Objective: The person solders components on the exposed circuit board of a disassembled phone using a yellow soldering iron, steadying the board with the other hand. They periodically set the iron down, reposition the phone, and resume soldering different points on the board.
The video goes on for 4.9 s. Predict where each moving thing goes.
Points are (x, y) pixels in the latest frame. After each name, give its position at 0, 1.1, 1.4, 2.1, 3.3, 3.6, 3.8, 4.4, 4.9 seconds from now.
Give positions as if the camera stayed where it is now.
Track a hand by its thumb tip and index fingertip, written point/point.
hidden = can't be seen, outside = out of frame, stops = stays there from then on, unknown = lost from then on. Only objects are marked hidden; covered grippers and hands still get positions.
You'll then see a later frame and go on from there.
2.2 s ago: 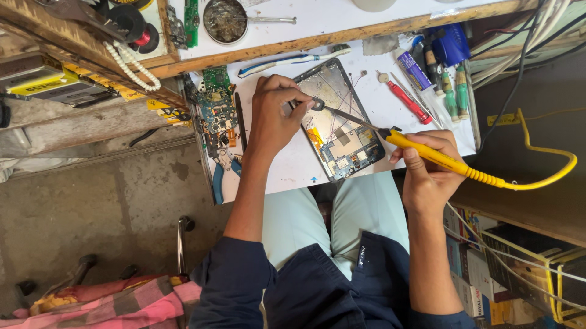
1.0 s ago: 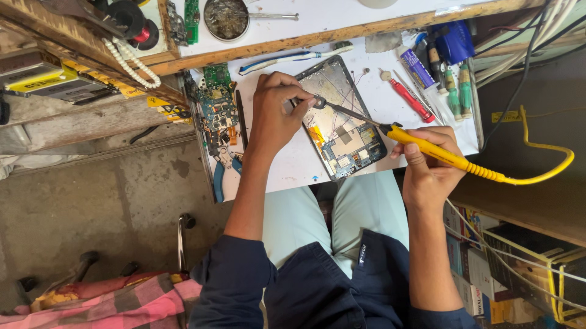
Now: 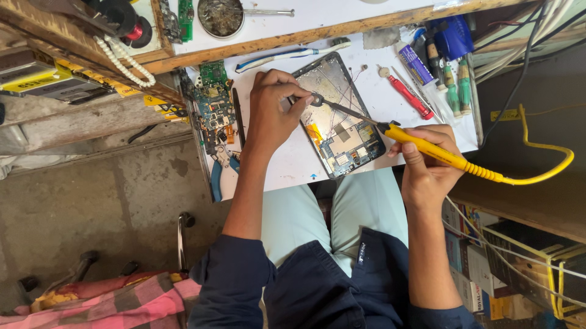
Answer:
yellow soldering iron: (422, 144) (423, 144) (422, 144) (422, 144) (438, 142) stops
right hand: (405, 141)/(410, 132) (407, 140)/(414, 131) (405, 141)/(411, 132) (405, 140)/(411, 132) (429, 141)/(433, 131) (434, 140)/(436, 131) stops

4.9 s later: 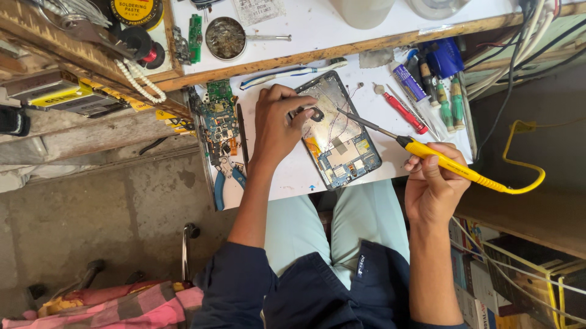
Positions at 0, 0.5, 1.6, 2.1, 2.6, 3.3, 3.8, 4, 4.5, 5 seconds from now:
yellow soldering iron: (435, 157) (436, 159) (436, 157) (406, 178) (359, 150) (352, 146) stops
thin wire: (333, 123) (333, 123) (338, 133) (327, 145) (313, 153) (307, 151) (302, 153) stops
left hand: (311, 114)/(314, 99) (312, 105)/(309, 97) (312, 137)/(312, 134) (319, 144)/(321, 137) (319, 145)/(322, 137) (322, 147)/(327, 141) stops
right hand: (430, 155)/(432, 146) (434, 158)/(434, 148) (448, 159)/(445, 150) (388, 168)/(384, 167) (334, 152)/(336, 145) (331, 148)/(330, 141) (330, 149)/(329, 143) (328, 147)/(329, 143) (333, 144)/(335, 139) (328, 146)/(330, 141)

